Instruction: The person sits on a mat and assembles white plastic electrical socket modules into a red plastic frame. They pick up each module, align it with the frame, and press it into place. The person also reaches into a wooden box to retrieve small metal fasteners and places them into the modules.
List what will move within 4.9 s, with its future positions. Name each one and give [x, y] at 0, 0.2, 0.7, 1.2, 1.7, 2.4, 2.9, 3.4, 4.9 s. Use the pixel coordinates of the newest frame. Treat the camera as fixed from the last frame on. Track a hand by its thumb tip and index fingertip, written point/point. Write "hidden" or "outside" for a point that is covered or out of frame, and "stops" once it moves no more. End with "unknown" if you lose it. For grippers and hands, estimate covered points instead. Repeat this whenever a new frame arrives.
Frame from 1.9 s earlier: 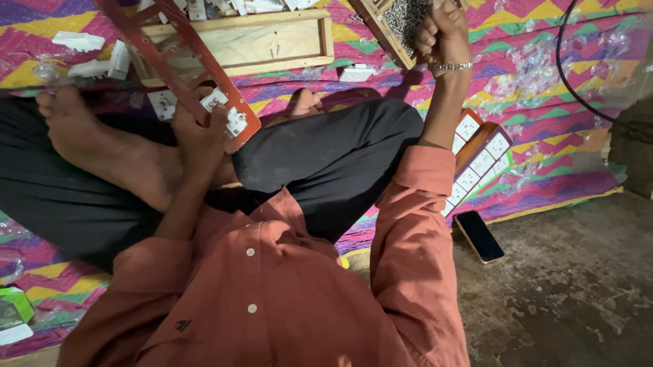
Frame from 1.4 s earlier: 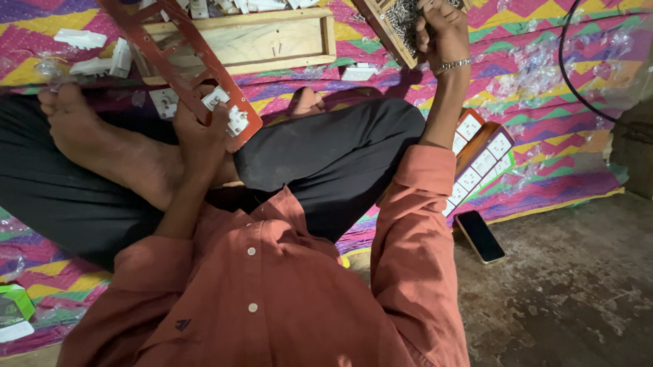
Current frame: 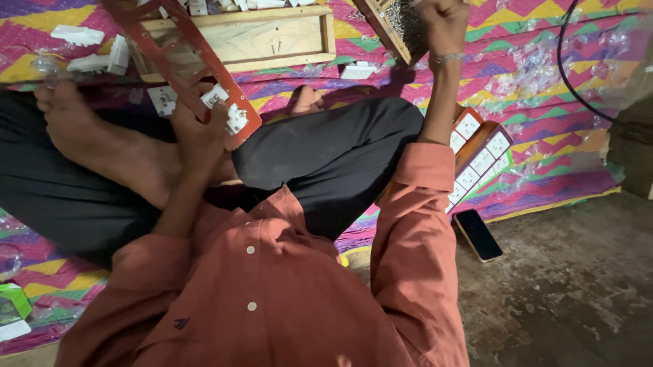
red plastic frame with white socket modules: [175, 53] [174, 51] [180, 50] [174, 50] [175, 48] [178, 49] [182, 40] [178, 65] [151, 61]
left hand: [220, 104]/[218, 94] [219, 102]/[214, 91] [224, 100]/[219, 90] [218, 102]/[214, 91] [219, 101]/[216, 91] [220, 99]/[216, 89] [236, 109]/[229, 95] [229, 124]/[220, 108] [212, 134]/[209, 124]
right hand: [425, 0]/[426, 15] outside/[453, 1] [404, 23]/[412, 21] outside/[429, 14] [406, 16]/[406, 14] [411, 19]/[413, 14] [408, 24]/[412, 24] [397, 38]/[400, 39] [440, 23]/[405, 31]

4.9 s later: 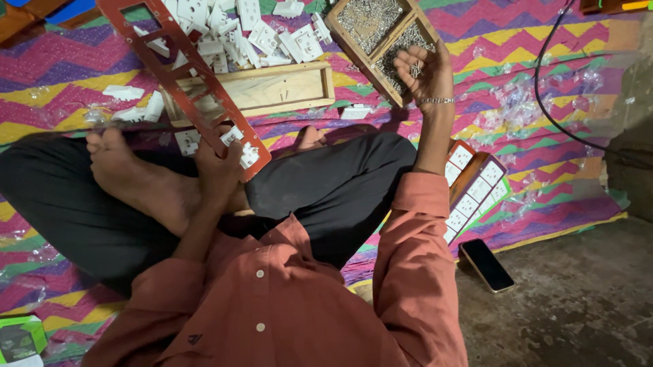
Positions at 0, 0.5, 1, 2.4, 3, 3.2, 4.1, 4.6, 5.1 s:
red plastic frame with white socket modules: [186, 76] [181, 85] [167, 91] [282, 67] [268, 110] [242, 110] [247, 122] [232, 118] [243, 133]
left hand: [236, 143]/[234, 135] [225, 145]/[221, 132] [212, 149]/[204, 134] [258, 157]/[241, 130] [249, 173]/[205, 134] [224, 169]/[175, 130] [225, 173]/[188, 132] [210, 170]/[166, 138] [216, 178]/[179, 143]
right hand: [444, 39]/[412, 49] [307, 83]/[301, 78] [277, 90]/[273, 81] [283, 99]/[259, 93] [273, 107]/[243, 110] [260, 121]/[252, 105] [270, 115]/[271, 110] [243, 138]/[243, 132] [227, 147]/[227, 142]

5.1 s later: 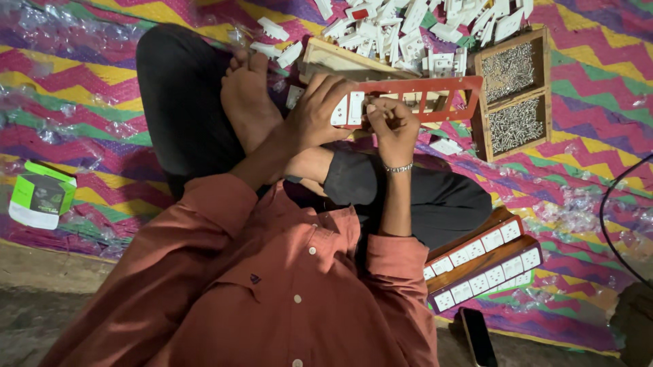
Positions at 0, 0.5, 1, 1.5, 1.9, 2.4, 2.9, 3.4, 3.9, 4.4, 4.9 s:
red plastic frame with white socket modules: [406, 102] [403, 105] [401, 117] [407, 93] [383, 22] [325, 13] [332, 4] [351, 29] [367, 33] stops
left hand: [349, 129]/[353, 83] [347, 132]/[352, 90] [345, 141]/[355, 100] [348, 128]/[346, 89] [325, 101]/[320, 68] [296, 66]/[314, 53] [291, 49]/[326, 51] [308, 78]/[342, 84] [318, 78]/[345, 87] stops
right hand: [371, 109]/[372, 104] [366, 111]/[368, 103] [363, 112]/[363, 104] [398, 114]/[402, 104] [434, 97]/[438, 92] [401, 97]/[402, 88] [404, 93]/[405, 90] [397, 90]/[403, 94] [354, 93]/[356, 99] [357, 89]/[359, 97] [356, 89]/[358, 94]

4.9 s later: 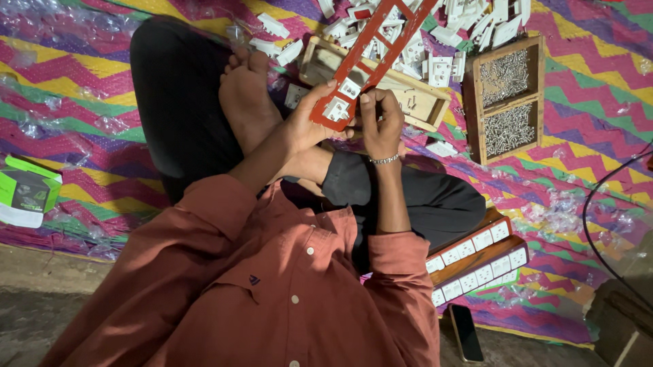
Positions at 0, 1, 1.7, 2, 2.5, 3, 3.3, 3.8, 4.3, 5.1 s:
red plastic frame with white socket modules: [375, 43] [375, 45] [362, 43] [361, 43] [365, 40] [365, 43] [353, 43] [339, 63] [339, 60] [390, 89]
left hand: [328, 81]/[352, 92] [327, 82]/[352, 93] [316, 75]/[348, 84] [314, 75]/[346, 83] [315, 77]/[346, 87] [315, 79]/[344, 85] [310, 77]/[344, 88] [298, 83]/[328, 84] [330, 108]/[323, 79] [344, 128]/[348, 101]
right hand: [367, 96]/[368, 101] [359, 100]/[365, 98] [356, 111]/[364, 101] [357, 116]/[362, 98] [356, 121]/[366, 93] [362, 125]/[364, 102] [355, 128]/[360, 87] [335, 129]/[341, 90] [412, 110]/[416, 103] [407, 106]/[409, 104]

